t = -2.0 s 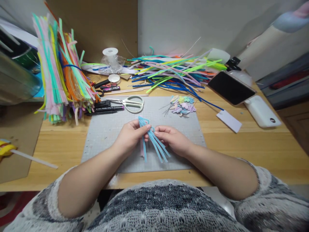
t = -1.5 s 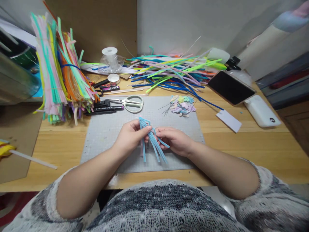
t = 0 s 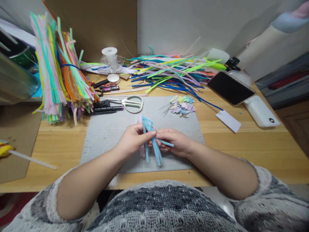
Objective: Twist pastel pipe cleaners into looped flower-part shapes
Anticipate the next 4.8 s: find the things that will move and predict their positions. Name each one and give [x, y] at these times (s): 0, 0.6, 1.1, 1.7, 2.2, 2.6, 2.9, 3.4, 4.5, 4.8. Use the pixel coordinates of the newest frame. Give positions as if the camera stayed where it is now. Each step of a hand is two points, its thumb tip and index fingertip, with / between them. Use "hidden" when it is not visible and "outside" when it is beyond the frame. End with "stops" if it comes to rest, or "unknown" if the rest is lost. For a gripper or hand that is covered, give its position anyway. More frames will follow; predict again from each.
right hand: [154, 135]/[155, 145] [157, 134]/[164, 142] [156, 136]/[159, 144] [155, 137]/[154, 140] [156, 135]/[156, 137] [154, 136]/[155, 138] [155, 137]/[156, 140] [155, 138]/[155, 140] [158, 142]/[157, 140] [158, 143]/[156, 139]

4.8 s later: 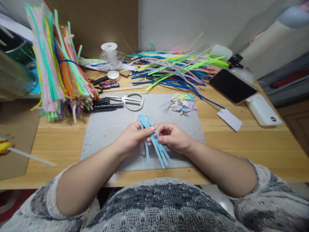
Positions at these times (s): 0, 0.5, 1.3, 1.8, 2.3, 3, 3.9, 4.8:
left hand: [157, 129]/[155, 133] [157, 129]/[155, 133] [157, 129]/[154, 132] [158, 131]/[154, 133] [158, 132]/[155, 133] [160, 135]/[157, 135] [155, 126]/[153, 130] [157, 128]/[155, 132]
right hand: [158, 141]/[157, 137] [157, 140]/[158, 137] [156, 131]/[154, 136] [156, 133]/[157, 137] [156, 133]/[158, 137] [155, 136]/[157, 141] [157, 133]/[156, 134] [159, 133]/[157, 133]

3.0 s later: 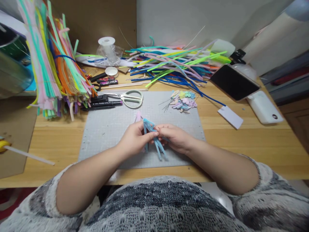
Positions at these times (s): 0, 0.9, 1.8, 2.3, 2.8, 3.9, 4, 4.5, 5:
light blue pipe cleaner bundle: [154, 136] [151, 132] [152, 133] [151, 130] [151, 131] stops
left hand: [159, 134]/[156, 133] [155, 124]/[153, 128] [156, 126]/[154, 130] [156, 125]/[152, 125] [156, 127]/[152, 126] [154, 125]/[150, 127] [154, 125]/[150, 127] [154, 124]/[151, 128] [156, 127]/[151, 128]
right hand: [154, 134]/[156, 139] [156, 131]/[156, 132] [158, 131]/[156, 131] [156, 125]/[157, 131] [154, 126]/[156, 132] [152, 127]/[154, 130] [151, 132]/[154, 131] [156, 126]/[157, 134] [157, 131]/[159, 137]

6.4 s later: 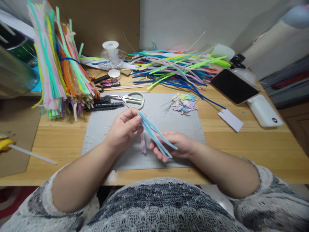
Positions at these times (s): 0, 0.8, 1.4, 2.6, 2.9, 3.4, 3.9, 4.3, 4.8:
light blue pipe cleaner bundle: [153, 133] [156, 146] [157, 146] [159, 147] [158, 149] [158, 148] [157, 141] [156, 144] [162, 152]
left hand: [143, 116]/[142, 119] [155, 124]/[152, 124] stops
right hand: [155, 139]/[151, 148] [155, 130]/[156, 135] [158, 129]/[156, 133] [156, 133]/[153, 132] [156, 135]/[155, 133] [155, 132]/[155, 132] [157, 127]/[154, 131] [157, 129]/[155, 133] [157, 132]/[154, 131]

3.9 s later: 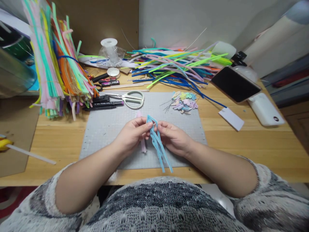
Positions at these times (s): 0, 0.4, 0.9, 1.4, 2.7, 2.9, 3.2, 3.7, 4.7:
light blue pipe cleaner bundle: [156, 140] [156, 143] [162, 152] [156, 150] [155, 140] [156, 143] [156, 143] [156, 144] [155, 138]
left hand: [155, 123]/[153, 125] [155, 126]/[153, 124] [156, 125]/[152, 126] [153, 121]/[150, 119] [155, 126]/[152, 129] [158, 129]/[155, 132] [158, 130]/[156, 131] [158, 132]/[157, 133] [156, 127]/[154, 127]
right hand: [156, 126]/[154, 131] [157, 128]/[155, 132] [157, 131]/[153, 130] [155, 130]/[153, 132] [154, 130]/[152, 137] [154, 132]/[154, 140] [155, 134]/[154, 141] [155, 136]/[160, 142] [157, 132]/[156, 134]

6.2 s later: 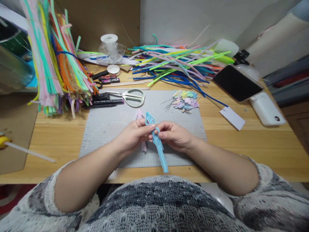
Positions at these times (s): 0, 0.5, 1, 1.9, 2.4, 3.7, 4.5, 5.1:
light blue pipe cleaner bundle: [156, 139] [156, 138] [156, 138] [156, 137] [152, 131] [154, 130] [152, 128] [152, 133]
left hand: [158, 126]/[155, 129] [157, 125]/[154, 128] [157, 125]/[155, 128] [157, 124]/[154, 127] [153, 120]/[149, 123] [158, 126]/[156, 125] [158, 126]/[156, 122] [159, 128]/[155, 130]
right hand: [157, 135]/[155, 132] [157, 135]/[154, 132] [158, 134]/[156, 131] [156, 135]/[154, 132] [154, 129]/[154, 131] [158, 127]/[160, 131] [159, 129]/[163, 133] [156, 132]/[155, 139]

